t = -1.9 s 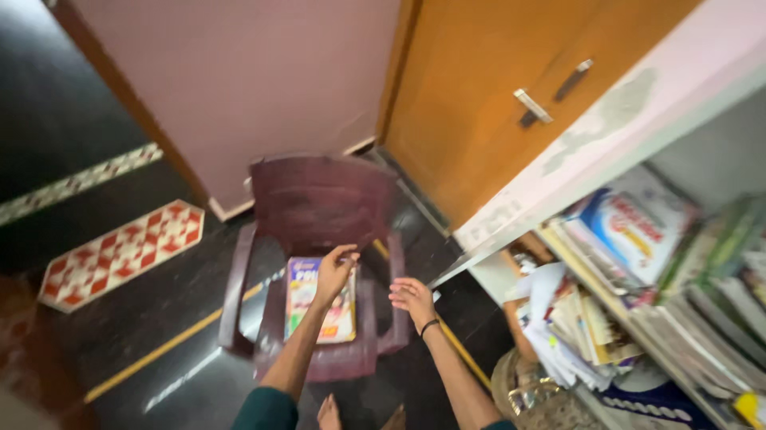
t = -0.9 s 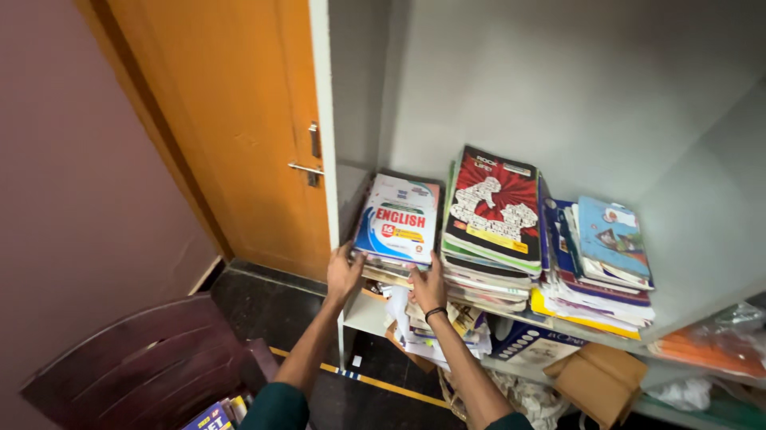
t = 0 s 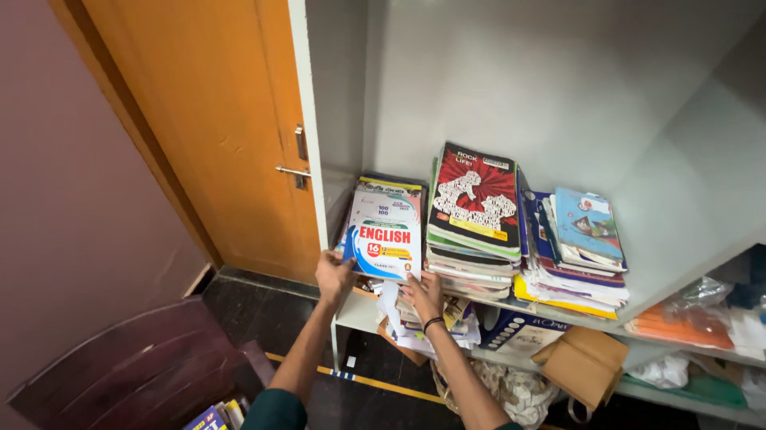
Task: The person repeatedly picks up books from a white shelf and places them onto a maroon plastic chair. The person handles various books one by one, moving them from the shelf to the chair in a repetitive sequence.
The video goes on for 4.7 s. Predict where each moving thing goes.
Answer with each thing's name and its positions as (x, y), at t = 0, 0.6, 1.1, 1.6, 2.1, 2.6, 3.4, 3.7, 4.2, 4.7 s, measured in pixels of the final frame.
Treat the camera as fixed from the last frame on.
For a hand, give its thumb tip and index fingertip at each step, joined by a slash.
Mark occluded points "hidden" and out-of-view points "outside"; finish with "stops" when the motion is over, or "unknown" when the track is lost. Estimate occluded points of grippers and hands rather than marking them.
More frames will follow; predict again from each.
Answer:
white and blue English book: (385, 236) (374, 284) (316, 332) (171, 409) outside outside outside stops
white 990 notebook with yellow header: (390, 186) (390, 186) (390, 186) (390, 186) (390, 186) (390, 186) (390, 186) (390, 186) (390, 186) (380, 226)
left hand: (353, 258)/(342, 258) (337, 315)/(335, 302) (277, 376)/(273, 358) outside outside outside (193, 410)/(186, 400) (245, 333)/(243, 324) (334, 270)/(328, 258) (350, 259)/(339, 247)
right hand: (409, 276)/(420, 273) (405, 328)/(410, 321) (353, 380)/(359, 368) (242, 423)/(244, 409) outside outside (242, 405)/(241, 401) (289, 338)/(287, 334) (384, 280)/(403, 263) (391, 275)/(410, 261)

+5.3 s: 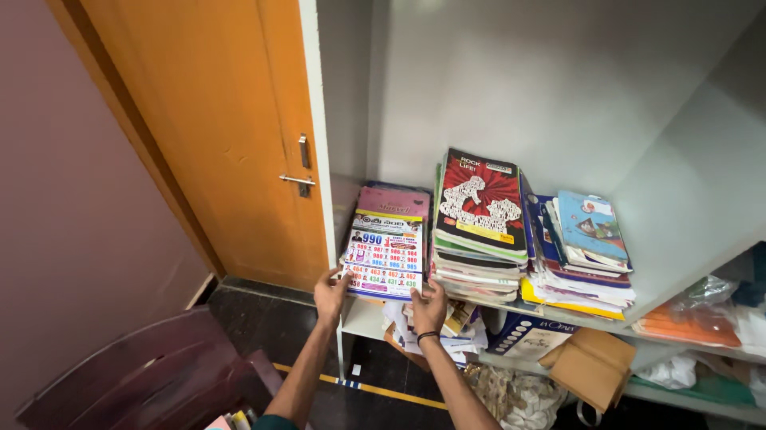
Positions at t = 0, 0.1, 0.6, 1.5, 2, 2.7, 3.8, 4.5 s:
white 990 notebook with yellow header: (385, 256) (381, 265) (362, 316) outside outside outside stops
pink Marvel textbook: (394, 202) (394, 202) (394, 202) (394, 202) (394, 202) (394, 202) (387, 229) (386, 237)
left hand: (351, 277)/(343, 275) (350, 284)/(345, 279) (323, 345)/(319, 335) outside outside outside (354, 267)/(341, 250) (360, 269)/(342, 254)
right hand: (412, 291)/(429, 281) (407, 300)/(424, 288) (386, 365)/(396, 345) outside outside outside (399, 284)/(423, 257) (395, 286)/(424, 265)

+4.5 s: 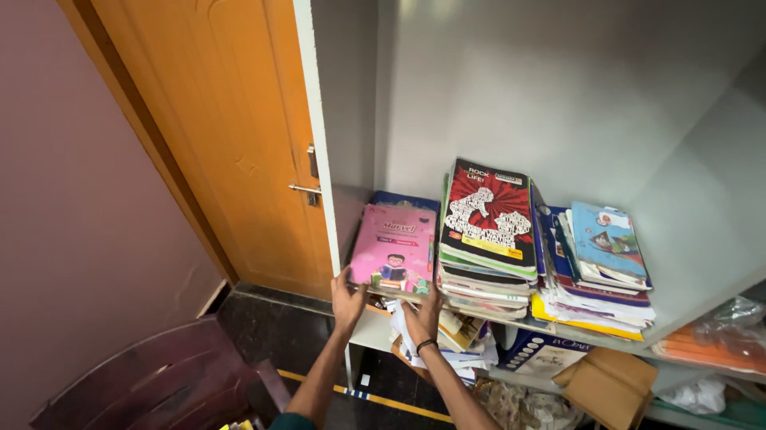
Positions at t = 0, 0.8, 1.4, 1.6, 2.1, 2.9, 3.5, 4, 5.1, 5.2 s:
pink Marvel textbook: (394, 250) (389, 316) (324, 363) (281, 380) outside outside outside stops
blue notebook with red car: (405, 201) (405, 201) (405, 201) (405, 201) (405, 201) (405, 201) (405, 201) (405, 201) (391, 250) (394, 260)
left hand: (366, 283)/(348, 267) (352, 346)/(344, 333) (280, 411)/(273, 396) outside/(230, 420) outside outside outside/(179, 426) (311, 319)/(303, 302) (347, 281)/(340, 284) (350, 288)/(341, 282)
right hand: (402, 301)/(432, 280) (424, 352)/(420, 350) (368, 403)/(369, 396) (330, 410)/(330, 403) outside outside (247, 409)/(254, 379) (361, 307)/(372, 288) (414, 293)/(427, 283) (413, 300)/(424, 283)

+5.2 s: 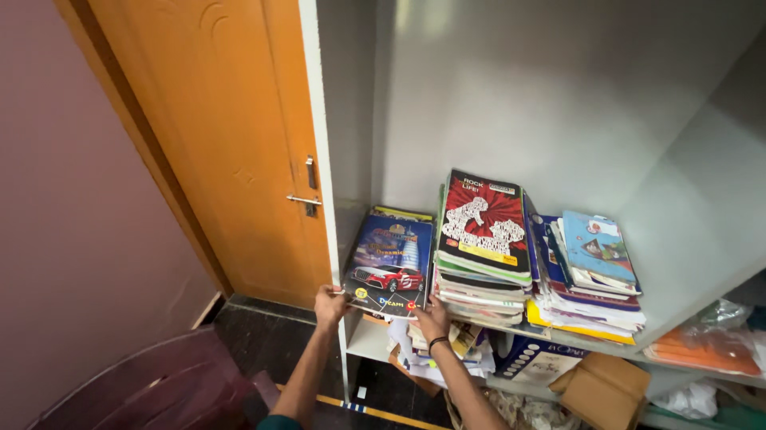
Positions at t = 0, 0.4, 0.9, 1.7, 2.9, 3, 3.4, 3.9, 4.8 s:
blue notebook with red car: (391, 265) (389, 291) (365, 345) outside outside stops
white 990 notebook with yellow header: (402, 214) (402, 214) (402, 214) (402, 214) (402, 214) (402, 214) (402, 214) (402, 214) (383, 265)
left hand: (349, 291)/(340, 286) (352, 324)/(347, 314) (312, 403)/(313, 383) outside outside outside (262, 361)/(261, 349) (362, 273)/(343, 258) (360, 287)/(336, 278)
right hand: (412, 303)/(422, 286) (412, 336)/(425, 320) (389, 410)/(405, 386) outside outside outside (287, 357)/(284, 351) (383, 296)/(402, 269) (396, 300)/(416, 287)

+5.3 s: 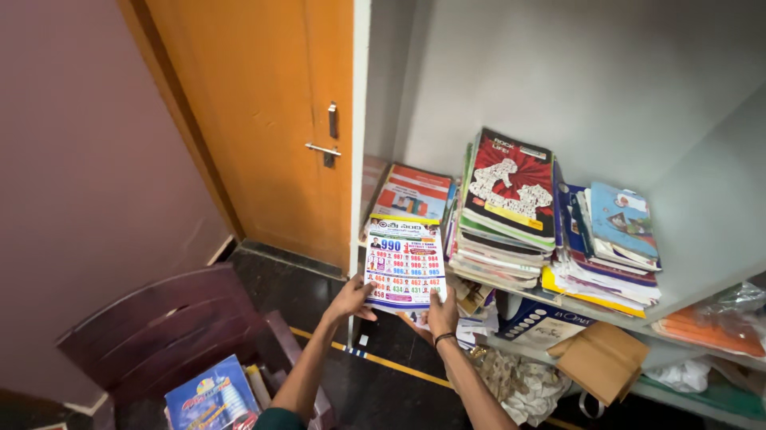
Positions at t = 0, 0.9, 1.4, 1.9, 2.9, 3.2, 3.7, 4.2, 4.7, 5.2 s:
white 990 notebook with yellow header: (405, 263) (217, 371) (204, 414) (214, 421) (207, 406) stops
orange and white book: (414, 195) (414, 195) (414, 195) (414, 195) (414, 195) (402, 203) (406, 210) (401, 247) (380, 297) (263, 362)
left hand: (374, 282)/(371, 285) (186, 420)/(191, 418) outside outside (362, 256)/(351, 239) (377, 232)/(360, 216) (387, 235)/(365, 218) (371, 263)/(355, 260) (343, 326)/(343, 313) (234, 412)/(230, 397)
right hand: (433, 290)/(437, 286) (252, 381)/(253, 367) (233, 414)/(235, 403) outside/(247, 428) (392, 254)/(407, 238) (406, 249)/(430, 231) (406, 260)/(433, 247) (427, 277)/(435, 264) (402, 338)/(415, 326) (299, 384)/(304, 368)

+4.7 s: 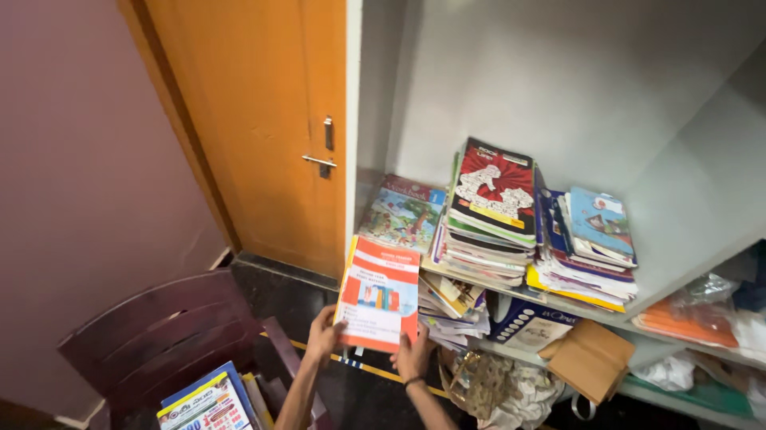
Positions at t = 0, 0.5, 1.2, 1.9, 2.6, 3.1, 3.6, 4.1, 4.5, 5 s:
orange and white book: (379, 294) (263, 359) (189, 424) (198, 415) stops
illustrated Workbook 1: (402, 216) (402, 216) (402, 216) (402, 216) (402, 216) (405, 214) (399, 229) (394, 255) (390, 283) (312, 340)
left hand: (345, 321)/(344, 308) (236, 407)/(232, 393) outside outside/(164, 423) (341, 272)/(336, 258) (383, 259)/(372, 227) (364, 262)/(369, 250) (368, 287)/(365, 272) (354, 297)/(345, 279) (271, 382)/(262, 362)
right hand: (402, 332)/(414, 321) (301, 379)/(305, 363) (215, 429)/(217, 409) (230, 428)/(232, 408) (360, 269)/(365, 256) (406, 266)/(423, 242) (409, 271)/(413, 261) (418, 281)/(425, 269) (416, 316)/(425, 299) (342, 367)/(350, 348)

